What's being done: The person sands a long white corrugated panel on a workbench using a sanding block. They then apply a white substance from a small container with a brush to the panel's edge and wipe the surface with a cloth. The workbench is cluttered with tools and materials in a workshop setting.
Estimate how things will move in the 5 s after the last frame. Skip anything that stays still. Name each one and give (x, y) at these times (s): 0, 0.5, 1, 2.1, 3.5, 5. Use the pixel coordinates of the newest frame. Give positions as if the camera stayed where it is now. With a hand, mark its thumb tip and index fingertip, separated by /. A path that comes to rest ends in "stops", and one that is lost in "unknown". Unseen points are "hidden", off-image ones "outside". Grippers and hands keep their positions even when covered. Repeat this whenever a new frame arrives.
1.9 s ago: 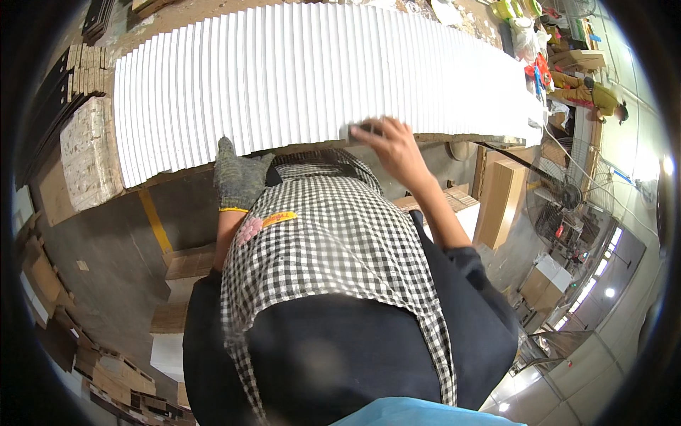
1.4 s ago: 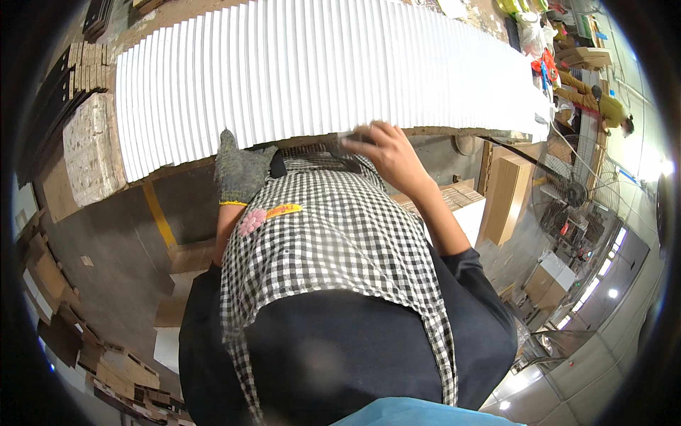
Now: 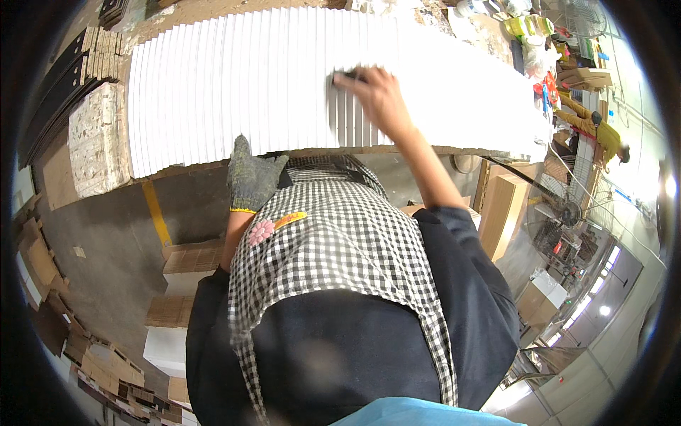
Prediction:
dark sanding block: (347, 78) (343, 7) (339, 112) outside (313, 34) (314, 157)
left hand: (284, 158)/(248, 141) (282, 158)/(242, 139) (282, 153)/(247, 139) (287, 152)/(254, 132) (190, 144)/(174, 136) (185, 162)/(174, 156)
right hand: (363, 87)/(336, 79) (354, 19)/(333, 7) (358, 119)/(328, 115) (336, 9)/outside (322, 42)/(305, 26) (326, 171)/(313, 151)

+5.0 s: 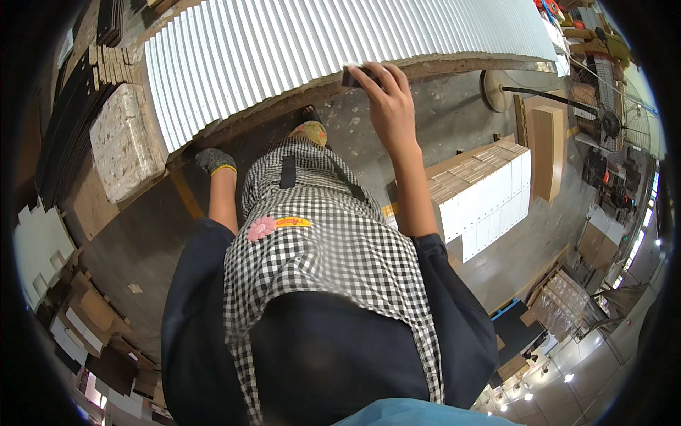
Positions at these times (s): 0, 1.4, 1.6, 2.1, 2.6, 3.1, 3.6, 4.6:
dark sanding block: (359, 77) (388, 77) (405, 63) (422, 78) (365, 70) (341, 67) (317, 17) outside
left hand: (222, 154)/(210, 152) (148, 88)/(148, 71) (141, 93)/(145, 71) (138, 85)/(140, 70) (139, 86)/(141, 72) (139, 88)/(141, 72) (141, 86)/(142, 75) (145, 85)/(145, 74)
right hand: (375, 91)/(356, 69) (384, 88)/(396, 70) (398, 76)/(408, 57) (416, 91)/(422, 66) (373, 86)/(360, 62) (355, 85)/(337, 67) (325, 24)/(303, 19) outside

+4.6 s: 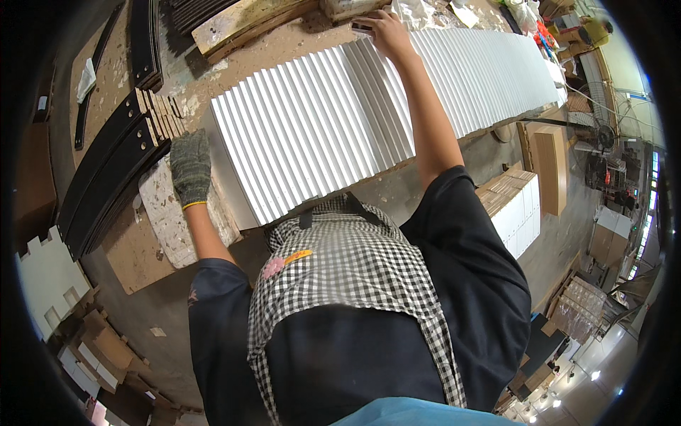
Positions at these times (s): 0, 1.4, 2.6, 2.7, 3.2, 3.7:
dark sanding block: (364, 26) (382, 130) (393, 178) (383, 154) (335, 60) (364, 132)
right hand: (368, 31)/(354, 19) (397, 137)/(371, 130) (411, 182)/(383, 177) (401, 161)/(373, 154) (343, 67)/(324, 59) (383, 139)/(353, 134)

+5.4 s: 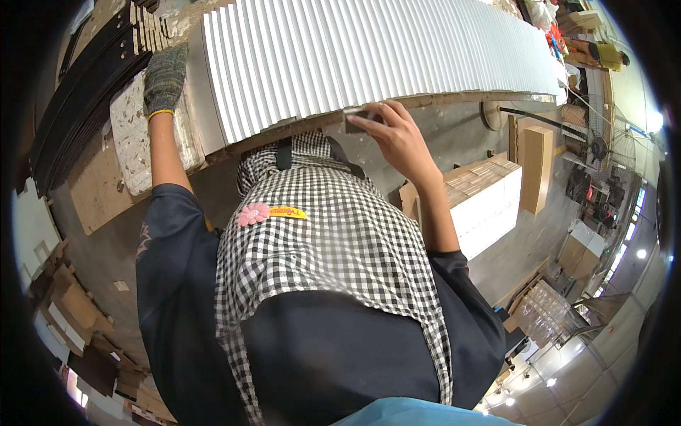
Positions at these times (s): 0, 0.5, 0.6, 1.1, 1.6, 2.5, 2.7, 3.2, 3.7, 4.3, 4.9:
dark sanding block: (360, 121) (348, 121) (346, 124) (348, 124) (340, 128) (336, 66) (340, 112) outside (329, 80) (300, 37) outside
left hand: (182, 54)/(179, 44) (183, 51)/(181, 43) (184, 52)/(182, 45) (188, 54)/(186, 43) outside (197, 50)/(193, 24) (154, 135)/(142, 118) (151, 158)/(142, 139) stops
right hand: (373, 126)/(352, 111) (344, 138)/(351, 110) (339, 137)/(347, 113) (338, 137)/(350, 116) (338, 144)/(336, 122) (347, 75)/(326, 62) (354, 119)/(331, 107) outside (346, 92)/(319, 76) (317, 46)/(286, 36) (306, 5)/outside

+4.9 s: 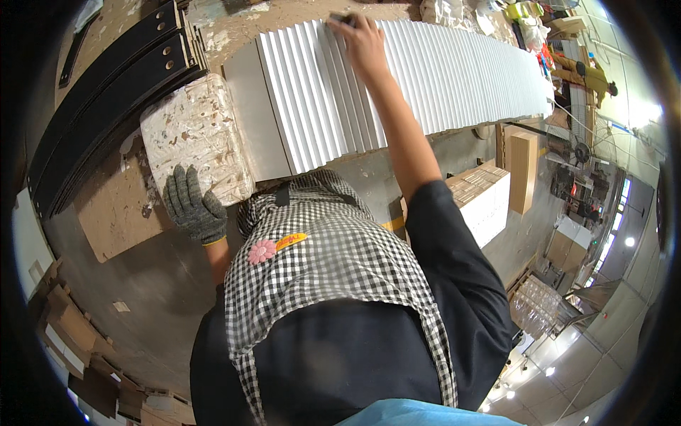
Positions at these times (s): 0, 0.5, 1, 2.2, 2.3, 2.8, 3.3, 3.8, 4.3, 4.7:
dark sanding block: (340, 20) (364, 135) (325, 13) (305, 23) (302, 15) (310, 36) (327, 113) (317, 116) (301, 54) (296, 75)
right hand: (353, 38)/(329, 25) (379, 141)/(349, 132) (338, 27)/(314, 15) (317, 27)/(292, 24) (316, 19)/(290, 15) (319, 44)/(299, 37) (344, 120)/(314, 114) (336, 125)/(305, 118) (320, 65)/(287, 58) (316, 87)/(286, 82)

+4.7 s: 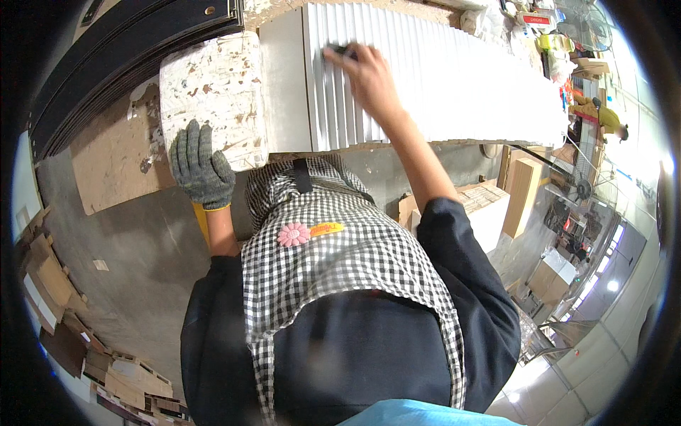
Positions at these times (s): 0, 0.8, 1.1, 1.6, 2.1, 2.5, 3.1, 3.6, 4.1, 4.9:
dark sanding block: (339, 52) (342, 122) (342, 150) (320, 3) (335, 163) (324, 165) (341, 171) (424, 103) (525, 52) (536, 58)
left hand: (216, 147)/(207, 123) (217, 144)/(210, 121) (218, 146)/(210, 123) (219, 141)/(213, 120) (220, 146)/(213, 123) (223, 145)/(214, 120) (223, 151)/(214, 123) (218, 156)/(209, 124) (179, 160)/(169, 143) (160, 195)/(145, 182)
right hand: (357, 70)/(328, 56) (343, 16)/(319, 4) (360, 155)/(327, 150) (336, 14)/(311, 2) (352, 171)/(321, 162) (329, 179)/(321, 161) (337, 193)/(344, 170) (420, 123)/(435, 98) (520, 55)/(530, 48) outside

